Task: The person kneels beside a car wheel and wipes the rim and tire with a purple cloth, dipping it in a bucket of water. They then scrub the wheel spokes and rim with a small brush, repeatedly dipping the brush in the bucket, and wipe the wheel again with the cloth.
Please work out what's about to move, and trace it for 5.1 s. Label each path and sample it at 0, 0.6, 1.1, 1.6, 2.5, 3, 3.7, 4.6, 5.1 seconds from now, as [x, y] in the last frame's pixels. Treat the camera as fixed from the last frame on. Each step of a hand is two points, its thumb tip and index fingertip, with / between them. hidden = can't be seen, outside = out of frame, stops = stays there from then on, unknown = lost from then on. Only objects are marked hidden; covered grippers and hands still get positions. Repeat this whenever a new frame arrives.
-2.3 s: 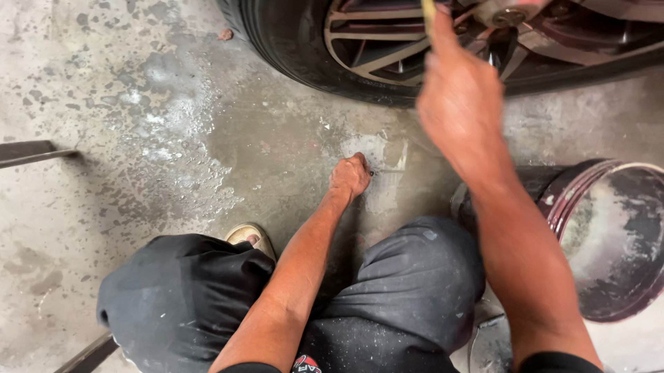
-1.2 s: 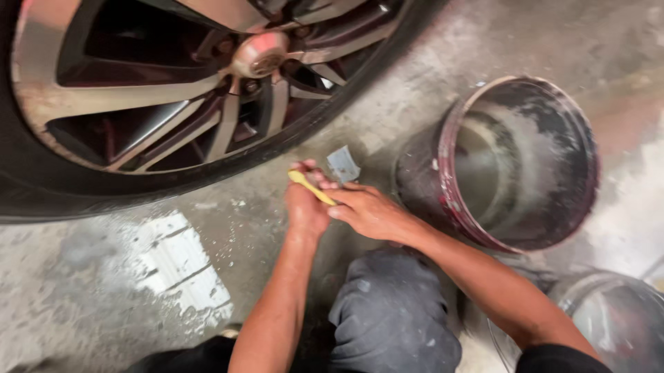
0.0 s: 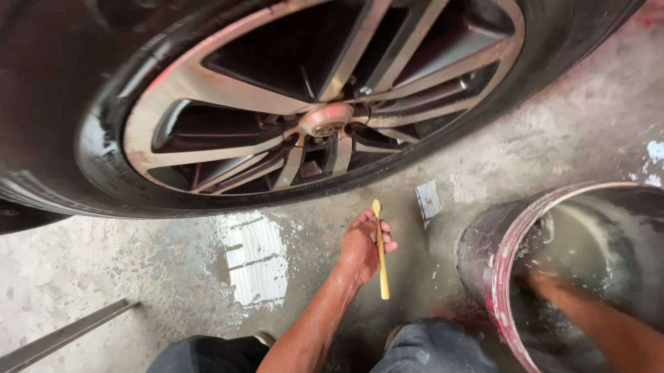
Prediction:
yellow toothbrush: [381, 251] [392, 248] [366, 248] [361, 261] [342, 264] [335, 270] [338, 274] [337, 280] [344, 274]
purple cloth: [558, 196] [580, 145] [332, 54] [339, 106] [345, 153] [338, 172] [345, 189] [394, 168] [420, 179]
left hand: [374, 220]/[381, 208] [388, 218]/[399, 206] [356, 216]/[364, 212] [360, 232]/[366, 225] [337, 239]/[343, 233] [332, 243]/[338, 238] [337, 248]/[343, 243] [337, 254]/[343, 247] [345, 245]/[352, 241]
right hand: [509, 285]/[520, 263] [614, 166]/[645, 136] [309, 83]/[316, 77] unknown

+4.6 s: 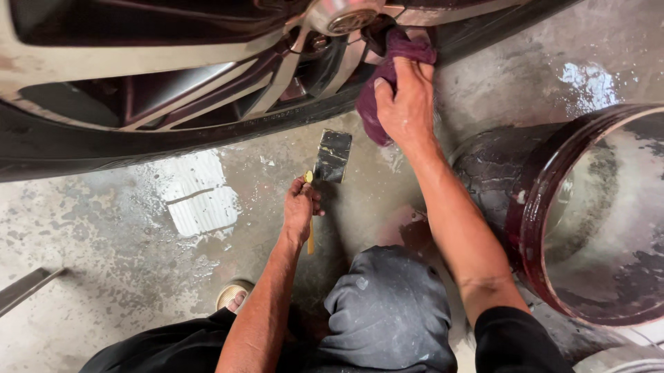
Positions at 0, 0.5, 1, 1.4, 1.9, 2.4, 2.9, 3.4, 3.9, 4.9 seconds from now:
yellow toothbrush: [310, 213] [320, 207] [320, 205] [324, 206] [327, 209] [328, 201] [333, 200] [337, 203] [334, 208] [334, 208]
purple cloth: [389, 83] [425, 98] [403, 89] [392, 70] [356, 96] [401, 109] [401, 104] [370, 123] [370, 97] [373, 101]
left hand: [309, 186]/[314, 178] [320, 176]/[325, 171] [318, 176]/[325, 171] [323, 175]/[331, 169] [327, 177]/[336, 171] [326, 173]/[333, 164] [330, 171]/[337, 161] [334, 173]/[342, 164] [332, 179]/[340, 172] [336, 179]/[342, 173]
right hand: [382, 89]/[392, 56] [444, 80]/[451, 68] [424, 88]/[430, 67] [382, 72]/[389, 45] [380, 71]/[386, 30] [425, 92]/[428, 68] [417, 91]/[433, 53] [397, 104]/[395, 88] [392, 73]/[400, 36] [393, 64]/[400, 23]

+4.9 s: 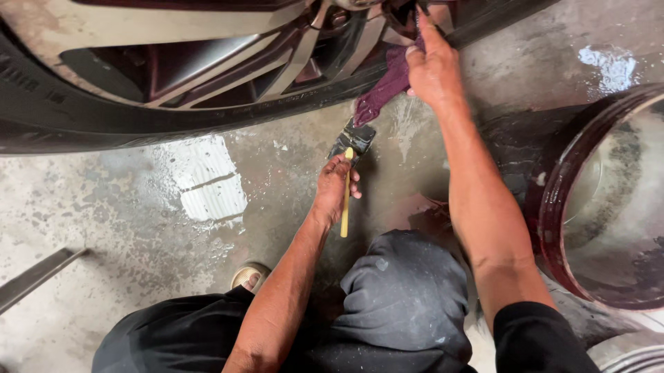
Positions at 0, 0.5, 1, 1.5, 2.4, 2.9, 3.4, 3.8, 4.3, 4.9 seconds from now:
yellow toothbrush: [347, 193] [362, 176] [368, 175] [368, 177] [366, 186] [373, 179] [361, 178] [352, 187] [351, 190] [343, 200]
purple cloth: [389, 83] [403, 85] [629, 177] [588, 193] [547, 209] outside outside outside [451, 20] [324, 155]
left hand: [348, 163]/[355, 158] [362, 144]/[370, 136] [372, 142]/[380, 137] [371, 143]/[379, 138] [368, 155]/[376, 148] [376, 148]/[385, 139] [362, 145]/[370, 138] [353, 155]/[361, 150] [355, 159]/[364, 152] [322, 135]/[334, 136]
right hand: [410, 44]/outside [440, 49]/[434, 31] outside [530, 138]/[531, 133] [513, 185]/[518, 180] outside outside outside outside [337, 177]/[360, 172]

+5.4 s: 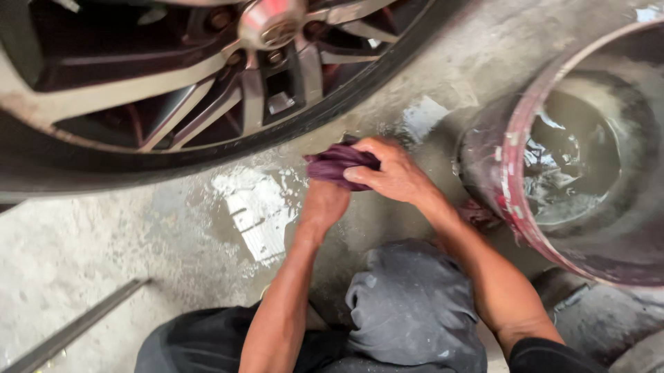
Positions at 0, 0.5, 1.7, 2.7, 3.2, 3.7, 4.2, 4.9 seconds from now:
yellow toothbrush: [335, 201] [332, 192] [358, 152] hidden hidden [413, 50] [407, 38] [405, 88]
purple cloth: [338, 166] [378, 155] [372, 177] [363, 185] [366, 185] [364, 181] [348, 182] [364, 165]
left hand: [351, 169]/[358, 159] [354, 173]/[353, 168] [363, 171]/[368, 154] [349, 161]/[358, 157] [350, 161]/[361, 157] [347, 156]/[358, 152] [333, 153]/[342, 152] [349, 155]/[346, 137]
right hand: [346, 174]/[350, 148] [385, 133]/[382, 131] [358, 167]/[357, 167] [412, 56]/[420, 60] [412, 56]/[416, 59] [416, 58]/[424, 64] [409, 55]/[417, 60] [415, 113]/[414, 123]

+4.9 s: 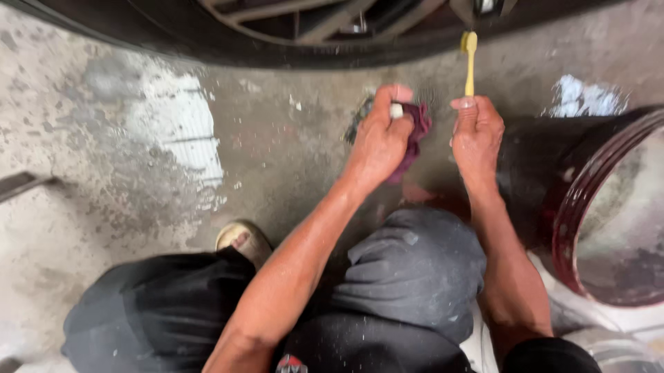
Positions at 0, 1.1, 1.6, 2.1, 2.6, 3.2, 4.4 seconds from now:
yellow toothbrush: [470, 70] [479, 51] [485, 47] [482, 43] [465, 39] [420, 68] [376, 62]
purple cloth: [412, 135] [398, 161] [403, 165] [404, 164] [390, 168] [388, 167] [369, 166]
small white block: [396, 110] [394, 126] [400, 129] [403, 129] [386, 133] [382, 133] [361, 132]
left hand: [401, 118]/[404, 97] [401, 137]/[413, 100] [403, 144]/[418, 109] [406, 146]/[421, 112] [394, 145]/[408, 115] [388, 148]/[403, 119] [367, 146]/[383, 117]
right hand: [468, 100]/[457, 110] [475, 70]/[474, 75] [481, 59]/[483, 63] [480, 59]/[480, 65] [462, 65]/[461, 72] [428, 82]/[428, 88] [376, 92]/[374, 95]

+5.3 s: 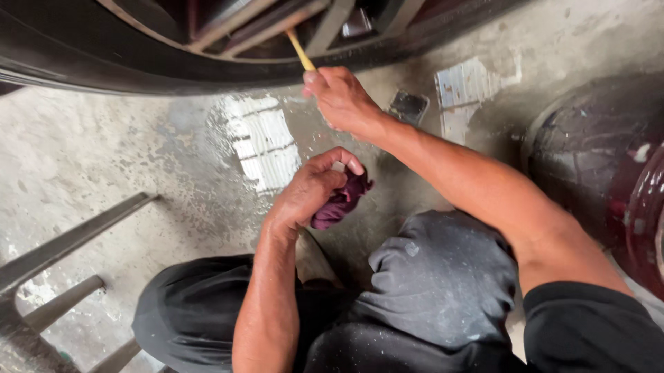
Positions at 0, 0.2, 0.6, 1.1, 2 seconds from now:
yellow toothbrush: [302, 53] [297, 56] [306, 58] [341, 23] outside
purple cloth: [343, 199] [340, 207] [260, 229] [218, 210] [207, 212]
small white block: [338, 167] [339, 176] [244, 195] [190, 165] [190, 164]
left hand: [341, 181]/[357, 172] [339, 190]/[355, 184] [247, 210]/[273, 210] [200, 177]/[221, 170] [194, 180]/[220, 181]
right hand: [315, 81]/[316, 99] [307, 76]/[308, 93] [309, 77]/[313, 90] [352, 55]/[339, 45] outside

